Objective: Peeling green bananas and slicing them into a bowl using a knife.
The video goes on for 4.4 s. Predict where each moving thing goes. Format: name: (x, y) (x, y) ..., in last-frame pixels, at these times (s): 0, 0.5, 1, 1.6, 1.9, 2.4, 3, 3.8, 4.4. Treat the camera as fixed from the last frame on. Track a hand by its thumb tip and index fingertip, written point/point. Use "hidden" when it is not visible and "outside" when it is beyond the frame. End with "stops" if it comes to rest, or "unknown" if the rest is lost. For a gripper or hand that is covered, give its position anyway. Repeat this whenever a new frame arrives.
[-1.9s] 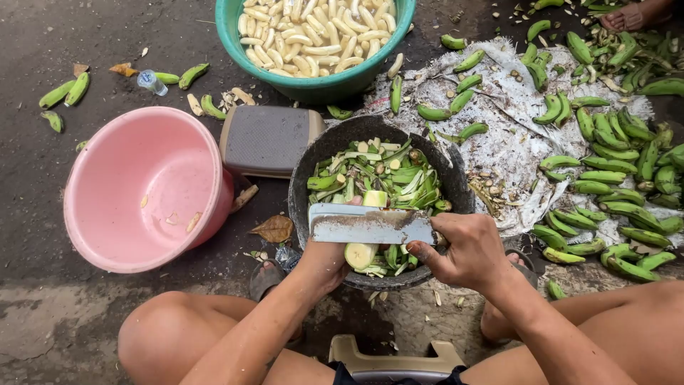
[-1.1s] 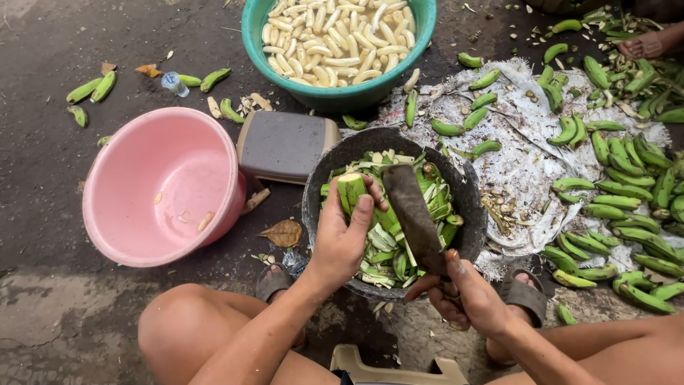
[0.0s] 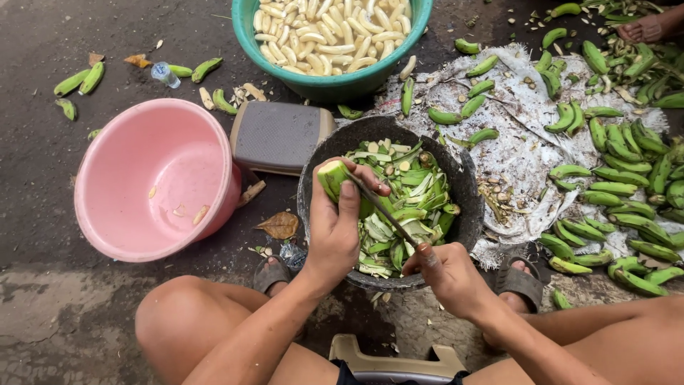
large cleaver knife: (387, 214) (394, 203) (421, 184) (399, 215) (396, 217) (395, 204) (387, 199) (386, 196) (381, 197)
green banana: (342, 187) (357, 191) (340, 189) (352, 179) (353, 184) (350, 173) (363, 180) (351, 181) (359, 181)
left hand: (346, 182)/(357, 170) (342, 174)/(363, 162) (332, 154)/(344, 158) (371, 185)/(371, 167) (369, 187)/(367, 169) (352, 171)/(368, 167) (345, 162)/(370, 162) (318, 162)/(346, 158) (324, 153)/(353, 155)
right hand: (421, 243)/(403, 281) (432, 228)/(415, 262) (454, 216)/(418, 257) (439, 250)/(414, 288) (426, 249)/(406, 292) (430, 231)/(409, 284) (425, 229)/(412, 267) (419, 225)/(397, 271) (418, 224)/(405, 262)

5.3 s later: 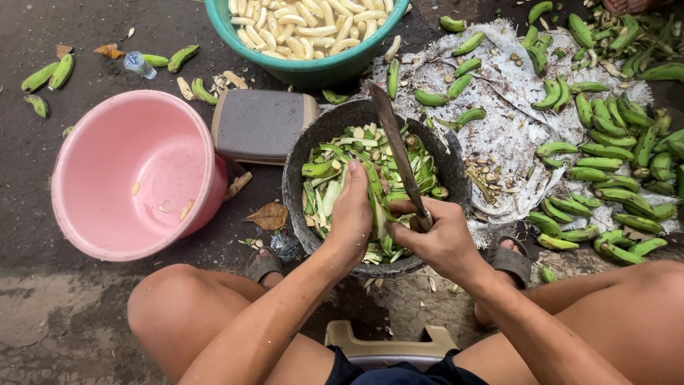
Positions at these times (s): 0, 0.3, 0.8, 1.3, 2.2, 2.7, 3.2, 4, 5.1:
large cleaver knife: (400, 156) (390, 161) (374, 167) (467, 109) (387, 158) (379, 171) (353, 260) (362, 233) (340, 261)
green banana: (376, 203) (382, 204) (388, 216) (362, 205) (364, 224) (368, 224) (353, 203) (358, 206) (351, 197)
left hand: (354, 157)/(386, 167) (354, 161)/(356, 166) (373, 167)/(370, 167) (340, 157)/(380, 180) (337, 171)/(383, 192) (342, 173)/(384, 198) (304, 169)/(343, 178) (306, 167)/(368, 181) (311, 166)/(359, 177)
right hand: (389, 226)/(380, 207) (381, 230)/(379, 214) (397, 222)/(391, 225) (443, 180)/(456, 212) (412, 190)/(440, 236) (410, 204)/(443, 233) (391, 278)/(425, 268) (403, 250)/(437, 257) (382, 278)/(415, 267)

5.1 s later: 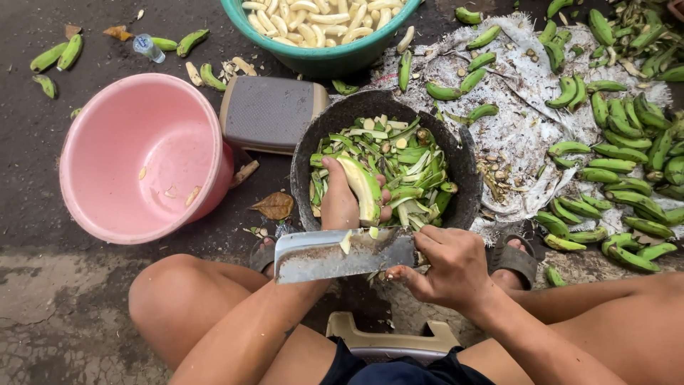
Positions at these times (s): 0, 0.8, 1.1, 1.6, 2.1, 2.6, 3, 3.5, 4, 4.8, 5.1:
large cleaver knife: (348, 255) (380, 214) (409, 158) (465, 128) (474, 118) (464, 118) (466, 115) (470, 116) (497, 113) (392, 229) (388, 216)
green banana: (361, 190) (380, 222) (379, 222) (371, 109) hidden hidden hidden hidden hidden hidden hidden
green banana: hidden hidden hidden hidden hidden hidden hidden hidden (411, 182) (394, 244) (396, 231)
left hand: (322, 157)/(370, 170) (372, 163)/(397, 203) (363, 168)/(403, 217) (337, 123)/(356, 125) (360, 214)/(346, 207) (385, 240)/(395, 241) (413, 242)/(419, 245) (411, 232)/(412, 228) (404, 193)/(398, 176) (414, 241)/(415, 224) (404, 242)/(402, 240)
right hand: (392, 273)/(424, 263) (420, 234)/(459, 248) (445, 186)/(425, 240) (494, 165)/(443, 213) (500, 159)/(449, 203) (490, 161)/(445, 201) (491, 164)/(446, 202) (493, 163)/(449, 202) (523, 161)/(462, 201) (434, 243)/(458, 263) (428, 223)/(457, 249)

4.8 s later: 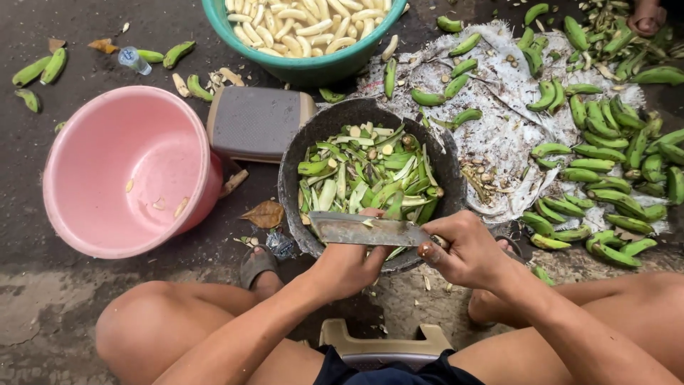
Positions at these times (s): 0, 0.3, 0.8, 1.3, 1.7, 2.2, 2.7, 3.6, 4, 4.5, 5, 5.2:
large cleaver knife: (374, 231) (370, 219) (395, 191) (377, 220) (375, 214) (370, 198) (362, 194) (428, 125) (419, 137) (414, 142) (402, 145) (403, 142)
green banana: (376, 246) (378, 232) (324, 196) (316, 201) (312, 195) (312, 180) (321, 179) (397, 199) (395, 214) stops
left hand: (396, 242)/(396, 225) (386, 243)/(384, 242) (348, 200)/(344, 182) (332, 204)/(326, 184) (327, 196)/(324, 175) (296, 168)/(323, 161) (285, 157)/(317, 155) (403, 234)/(392, 169) (393, 245)/(395, 182) (396, 243)/(394, 185) (389, 237)/(389, 188) (387, 233)/(390, 185)
right hand: (414, 243)/(439, 262) (408, 224)/(438, 248) (433, 218)/(403, 261) (419, 250)/(406, 281) (411, 245)/(399, 286) (405, 222)/(395, 270) (396, 223)/(400, 259) (397, 216)/(398, 200) (397, 230)/(393, 212) (405, 226)/(395, 203) (402, 221)/(399, 218) (404, 221)/(404, 223)

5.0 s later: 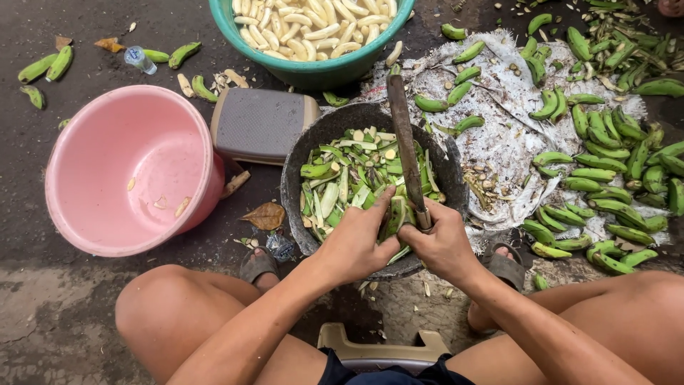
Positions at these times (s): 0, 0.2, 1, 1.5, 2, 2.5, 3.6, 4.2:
large cleaver knife: (407, 150) (409, 147) (420, 139) (408, 153) (405, 148) (436, 119) (419, 135) (412, 136)
green banana: (397, 217) (396, 217) (404, 235) (397, 220) (393, 210) stops
left hand: (393, 241)/(393, 193) (391, 237)/(395, 190) (401, 246)/(414, 203) (399, 238)/(394, 204) (398, 226)/(393, 200) (404, 209)/(392, 187) (401, 222)/(393, 191) (401, 224)/(392, 193)
right hand: (405, 226)/(403, 223) (408, 226)/(407, 228) (420, 237)/(416, 233) (401, 226)/(413, 235) (402, 215)/(404, 215) (404, 202)/(407, 203) (410, 212)/(406, 201) (411, 217)/(404, 202)

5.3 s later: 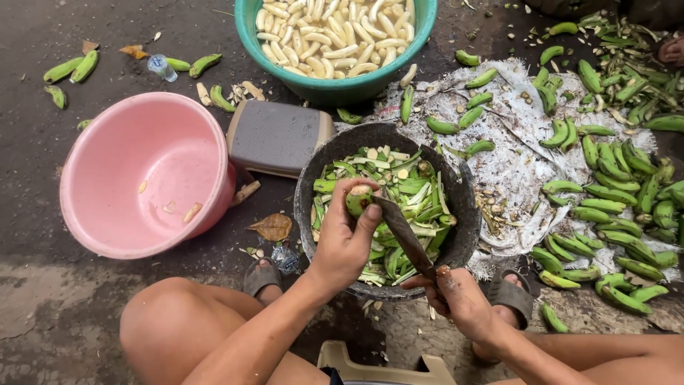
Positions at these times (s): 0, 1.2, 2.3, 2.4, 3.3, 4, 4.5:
large cleaver knife: (404, 235) (392, 228) (416, 202) (423, 200) (455, 153) (400, 232) (397, 240)
green banana: (360, 201) (349, 194) (353, 192) (361, 202) (402, 244) (391, 249) hidden
left hand: (378, 207)/(379, 191) (354, 187)/(364, 179) (342, 170)/(363, 155) (354, 180)/(373, 173) (405, 212)/(407, 222) (409, 237)/(409, 217) (416, 246)/(416, 244)
right hand: (440, 270)/(401, 286) (432, 262)/(417, 293) (453, 235)/(431, 280) (458, 235)/(429, 274) (426, 234)/(424, 225) (437, 255)/(457, 271) (430, 252)/(458, 267)

